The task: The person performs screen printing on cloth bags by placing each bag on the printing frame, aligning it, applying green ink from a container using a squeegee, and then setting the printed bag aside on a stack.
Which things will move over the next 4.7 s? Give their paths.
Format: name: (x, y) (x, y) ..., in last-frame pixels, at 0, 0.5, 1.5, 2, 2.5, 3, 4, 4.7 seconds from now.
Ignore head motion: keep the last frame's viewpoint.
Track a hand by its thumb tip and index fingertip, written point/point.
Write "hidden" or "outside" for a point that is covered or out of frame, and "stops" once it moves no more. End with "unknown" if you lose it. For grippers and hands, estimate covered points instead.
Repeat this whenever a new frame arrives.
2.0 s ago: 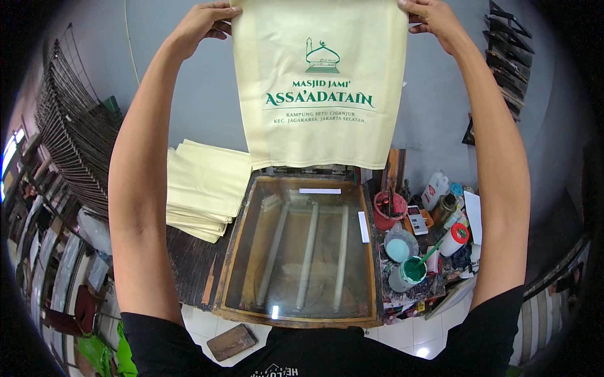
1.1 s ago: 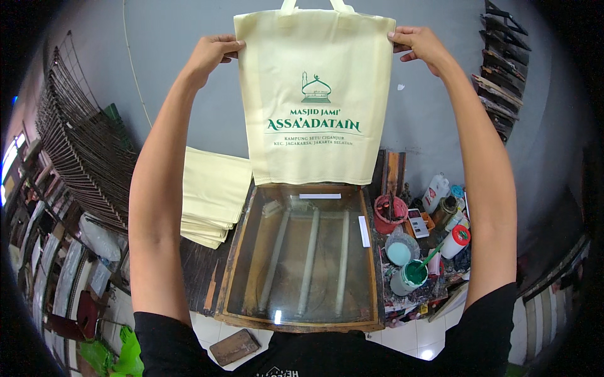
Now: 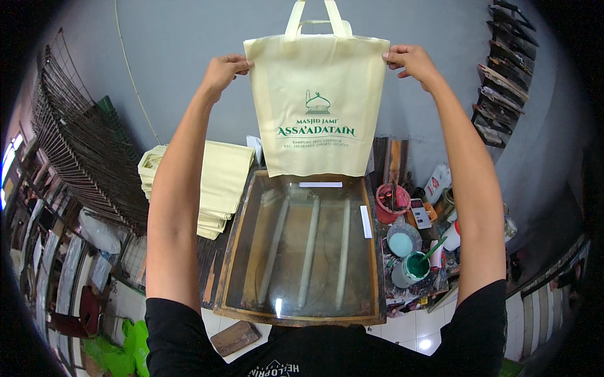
cream tote bag with green print: (316, 109) (317, 110) (309, 216) (303, 244) (304, 245) (303, 231) (303, 232) (306, 220)
left hand: (252, 63)/(252, 65) (252, 61)/(251, 63) (245, 248)/(248, 245) (238, 274)/(238, 284) (215, 243)/(214, 244) (265, 228)/(247, 213) (253, 228)/(224, 220) (259, 216)/(260, 205)
right hand: (383, 55)/(384, 57) (385, 55)/(387, 61) (288, 141)/(287, 138) (299, 193)/(297, 185) (352, 272)/(358, 258) (344, 259)/(350, 245) (352, 288)/(357, 268) (353, 285)/(359, 267)

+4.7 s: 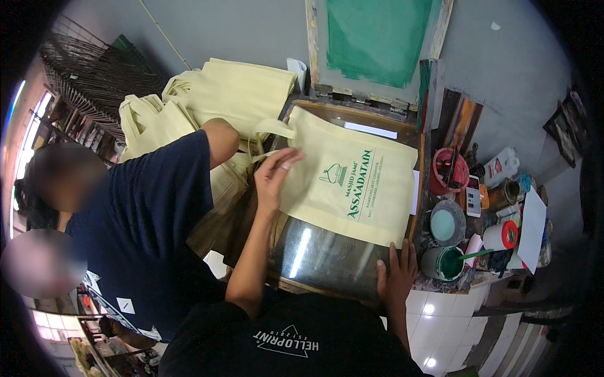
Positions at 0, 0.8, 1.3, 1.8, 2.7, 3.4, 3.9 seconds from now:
left hand: (288, 164)/(291, 150) (317, 186)/(319, 175) (304, 184)/(302, 172) (293, 188)/(292, 180) (312, 197)/(310, 190) (313, 198)/(312, 192) (306, 196)/(305, 189)

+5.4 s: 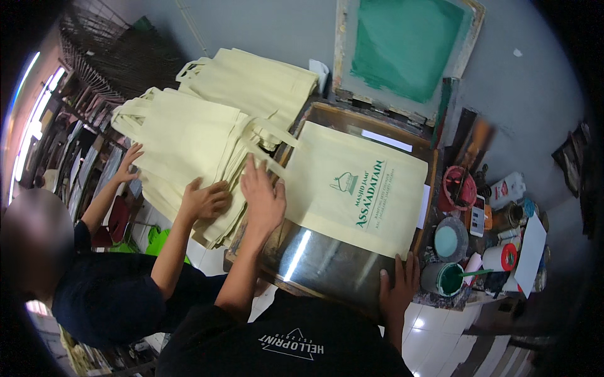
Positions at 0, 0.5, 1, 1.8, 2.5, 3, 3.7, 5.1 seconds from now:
left hand: (281, 184)/(264, 161) (342, 196)/(337, 170) (419, 201)/(413, 164) unknown
right hand: (385, 274)/(399, 257) (383, 275)/(400, 257) (382, 275)/(404, 258) (383, 278)/(408, 258) (382, 278)/(407, 259) (383, 278)/(407, 259) (387, 273)/(409, 255) (405, 235)/(410, 221)

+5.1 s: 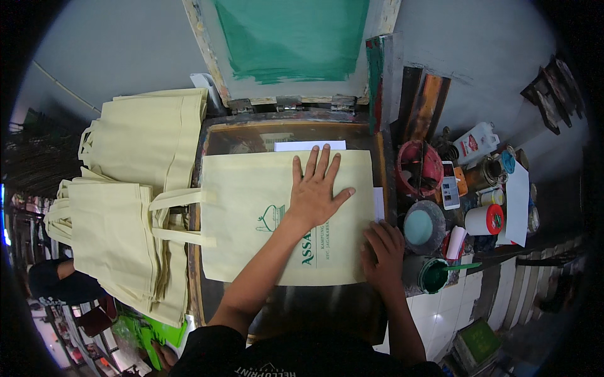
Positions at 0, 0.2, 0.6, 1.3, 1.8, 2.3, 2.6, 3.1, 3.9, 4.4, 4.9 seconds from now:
left hand: (350, 189)/(333, 153) (347, 188)/(330, 153) (346, 188)/(330, 154) (365, 195)/(343, 154) (370, 205)/(343, 152) (369, 211)/(341, 150) (370, 203)/(341, 153) (360, 190)/(344, 154) stops
right hand: (367, 249)/(368, 233) (367, 250)/(368, 233) (366, 252)/(368, 235) (365, 249)/(368, 234) (363, 267)/(366, 253) (361, 277)/(365, 264) (362, 278)/(365, 265) (381, 238)/(384, 225) (376, 196)/(377, 182) stops

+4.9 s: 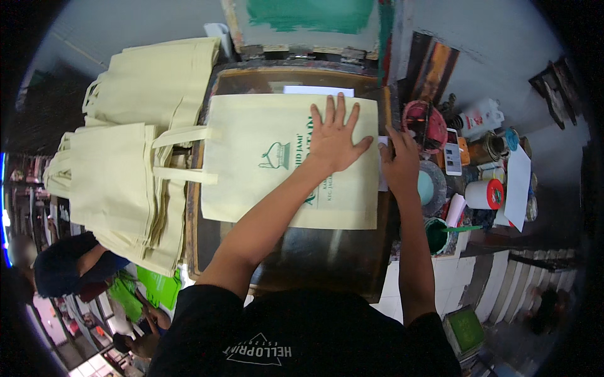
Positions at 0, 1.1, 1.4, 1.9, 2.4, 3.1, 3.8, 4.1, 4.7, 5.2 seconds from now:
white paper guide strip: (382, 165) (378, 166) (381, 177) (400, 202) (383, 165) (381, 165) (379, 163) (382, 153) stops
right hand: (383, 147)/(385, 134) (385, 142)/(386, 137) (393, 170)/(396, 165) (415, 182)/(421, 170) (386, 144)/(387, 134) (384, 143)/(387, 133) (384, 181)/(397, 170) (370, 191)/(377, 168) (359, 199)/(369, 176) (360, 200)/(369, 176)

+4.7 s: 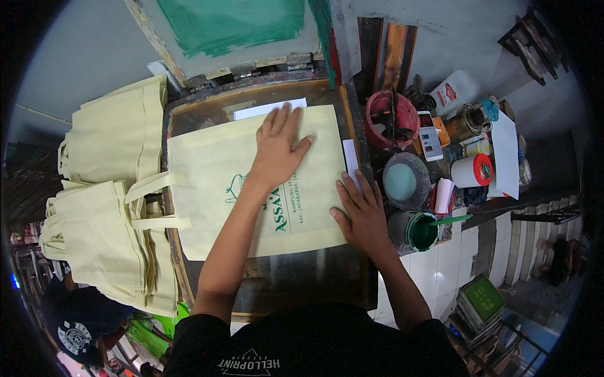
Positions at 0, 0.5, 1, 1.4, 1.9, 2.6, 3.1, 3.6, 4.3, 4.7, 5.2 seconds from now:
left hand: (311, 140)/(294, 110) (292, 149)/(271, 116) stops
right hand: (335, 211)/(340, 186) (336, 212)/(342, 186) (341, 213)/(344, 187) (339, 215)/(343, 189) (338, 214)/(342, 188) (339, 213)/(343, 187) (340, 213)/(345, 184) (327, 153)/(332, 123) (308, 141)/(310, 116) (312, 137)/(315, 112) (318, 235)/(317, 217)

